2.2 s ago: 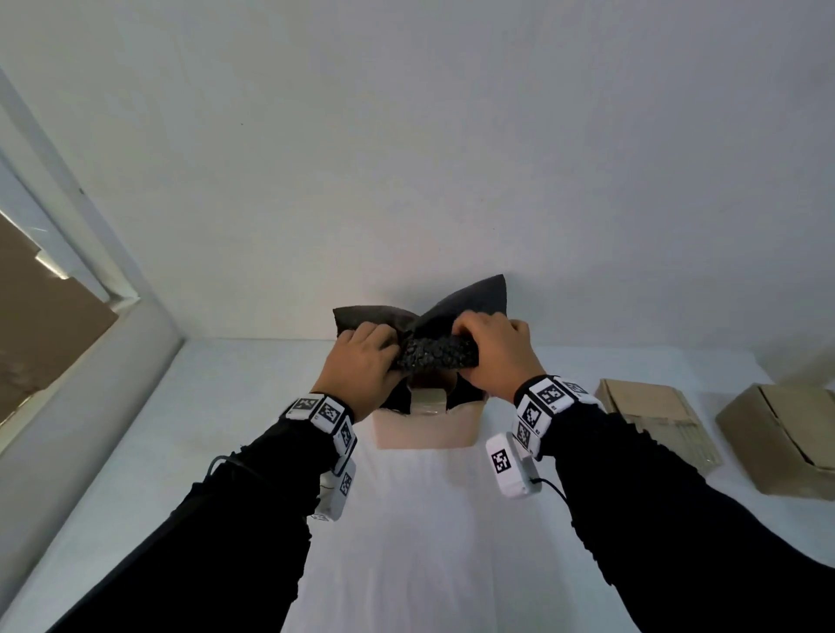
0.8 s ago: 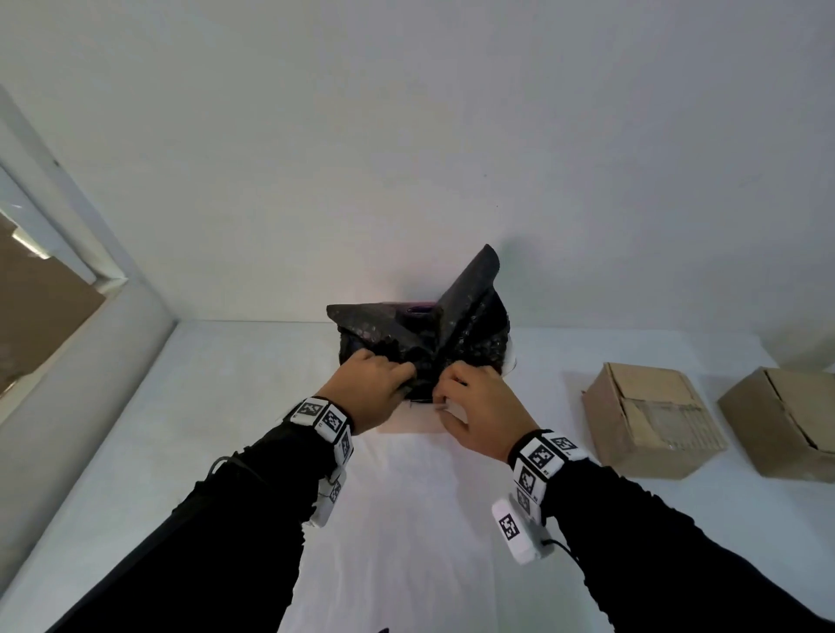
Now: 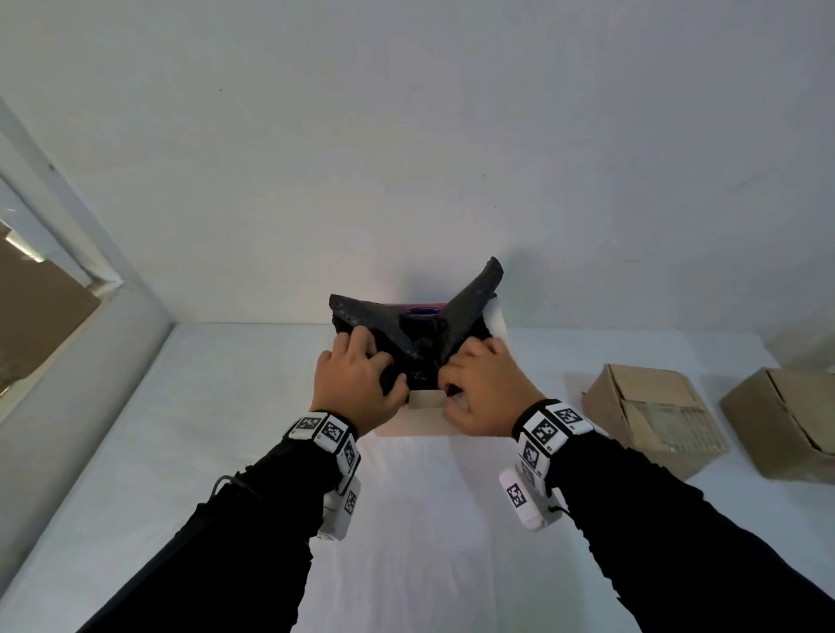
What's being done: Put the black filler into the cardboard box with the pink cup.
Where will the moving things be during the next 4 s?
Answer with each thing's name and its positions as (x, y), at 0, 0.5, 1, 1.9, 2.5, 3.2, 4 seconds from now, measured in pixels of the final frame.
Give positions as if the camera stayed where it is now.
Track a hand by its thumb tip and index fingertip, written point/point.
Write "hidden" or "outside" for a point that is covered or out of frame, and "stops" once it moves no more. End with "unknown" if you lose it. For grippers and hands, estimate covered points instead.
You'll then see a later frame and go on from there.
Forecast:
black bubble-wrap filler: (423, 342) (425, 343) (427, 358) (430, 373) (423, 376) (428, 379) (426, 383)
left hand: (401, 382)/(383, 379) (400, 375)/(405, 378) (402, 408)/(384, 419) (379, 329)/(364, 330) (401, 359)/(377, 361) (419, 382)/(397, 367) (385, 381)/(398, 373)
right hand: (451, 400)/(456, 393) (465, 371)/(455, 367) (475, 413)/(472, 414) (486, 309)/(487, 300) (447, 372)/(449, 350) (457, 369)/(457, 362) (459, 369)/(469, 367)

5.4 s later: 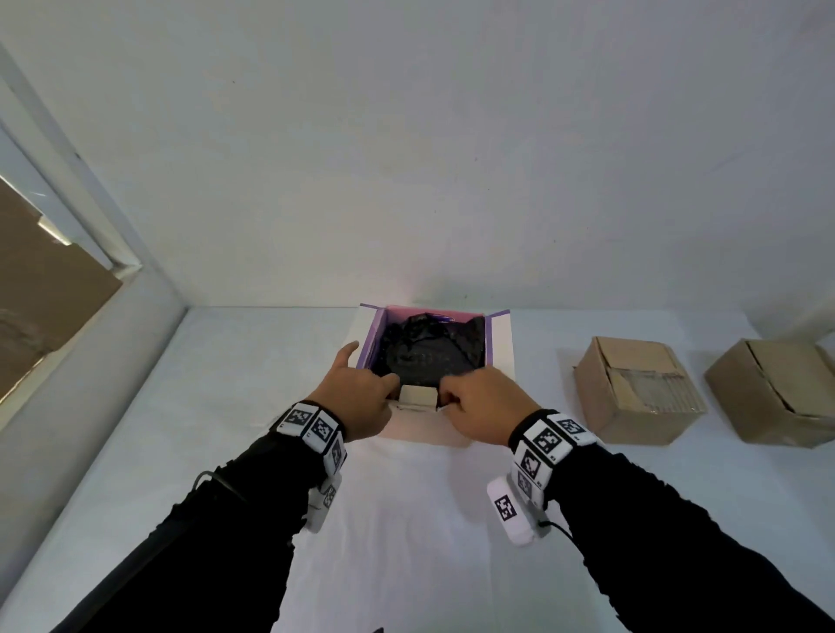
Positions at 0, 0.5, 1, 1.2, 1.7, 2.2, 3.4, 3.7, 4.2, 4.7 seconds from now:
black bubble-wrap filler: (428, 352) (436, 359) (437, 363) (434, 365) (427, 366) (423, 365) (410, 379) (418, 375) (431, 372) (431, 374)
left hand: (382, 401)/(384, 396) (417, 378)/(424, 379) (412, 393)/(420, 334) (412, 393)/(419, 344) (410, 392)/(412, 358) (394, 376)/(390, 372) (413, 426)/(380, 416) (412, 429)/(381, 421) (406, 436)/(381, 419) (391, 436)/(380, 432)
right hand: (452, 396)/(454, 399) (463, 376)/(470, 357) (445, 386)/(462, 359) (447, 390)/(464, 358) (439, 384)/(447, 353) (433, 386)/(440, 356) (421, 387)/(402, 355) (433, 385)/(406, 352) (460, 423)/(469, 407) (465, 415)/(464, 407)

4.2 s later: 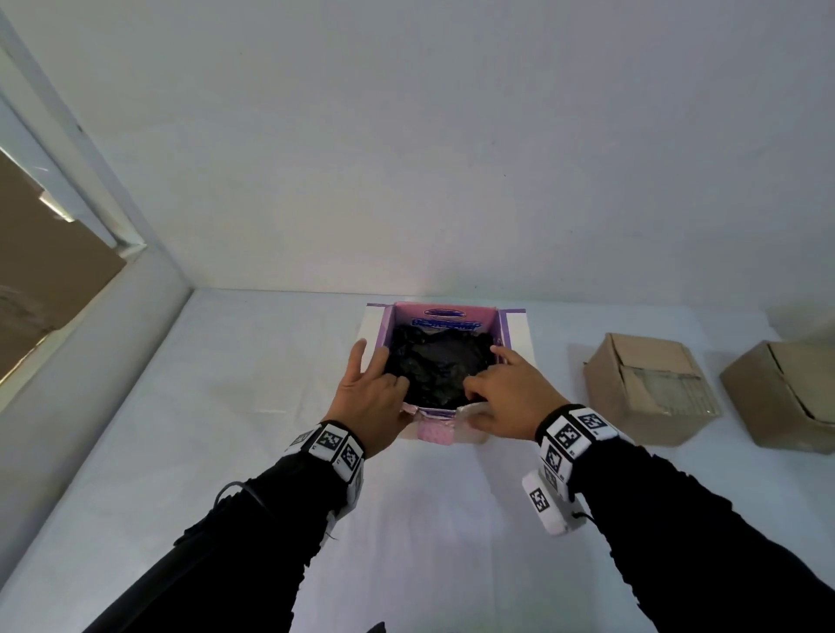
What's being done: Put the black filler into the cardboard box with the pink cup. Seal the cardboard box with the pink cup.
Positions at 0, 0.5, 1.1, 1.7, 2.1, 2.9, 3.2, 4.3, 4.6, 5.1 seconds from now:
black bubble-wrap filler: (438, 365) (438, 368) (437, 371) (440, 360) (435, 361) (447, 399) stops
left hand: (410, 428)/(385, 411) (395, 427)/(384, 423) (419, 417)/(399, 416) (409, 378)/(404, 346) (414, 390)/(413, 338) (394, 362)/(400, 339) (394, 366)/(397, 353) (397, 374)/(394, 356) (429, 374)/(388, 335) (420, 373)/(410, 352)
right hand: (466, 418)/(476, 401) (471, 409)/(471, 401) (453, 417)/(449, 417) (482, 383)/(479, 346) (469, 381)/(466, 339) (508, 338)/(502, 318) (487, 340)/(493, 315) (480, 326)/(480, 309) (484, 360)/(503, 348) (441, 462)/(448, 427)

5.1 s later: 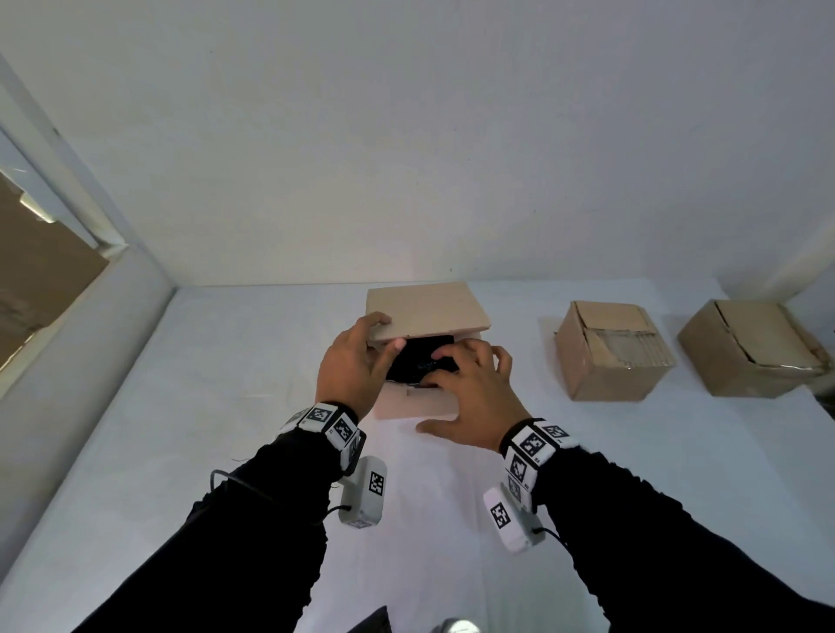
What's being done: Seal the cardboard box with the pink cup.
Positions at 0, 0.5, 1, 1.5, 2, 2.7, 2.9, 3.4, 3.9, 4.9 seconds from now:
cardboard box with pink lining: (425, 350) (422, 352) (421, 351) (421, 350) (420, 350) (420, 348) (419, 348) (419, 348) (417, 346) (433, 328)
left hand: (399, 340)/(388, 323) (387, 364)/(379, 357) (377, 369)/(380, 361) (379, 382)/(383, 372) (384, 380)/(381, 370) (382, 381)/(381, 369) (382, 381)/(381, 370) (388, 377)/(382, 370) (409, 377)/(381, 363) (405, 381)/(397, 348)
right hand: (423, 422)/(428, 391) (471, 367)/(487, 360) (478, 360)/(482, 358) (445, 397)/(457, 376) (437, 381)/(439, 378) (438, 376)/(439, 371) (433, 375)/(436, 369) (432, 383)/(437, 377) (431, 371)/(442, 353) (479, 367)/(475, 358)

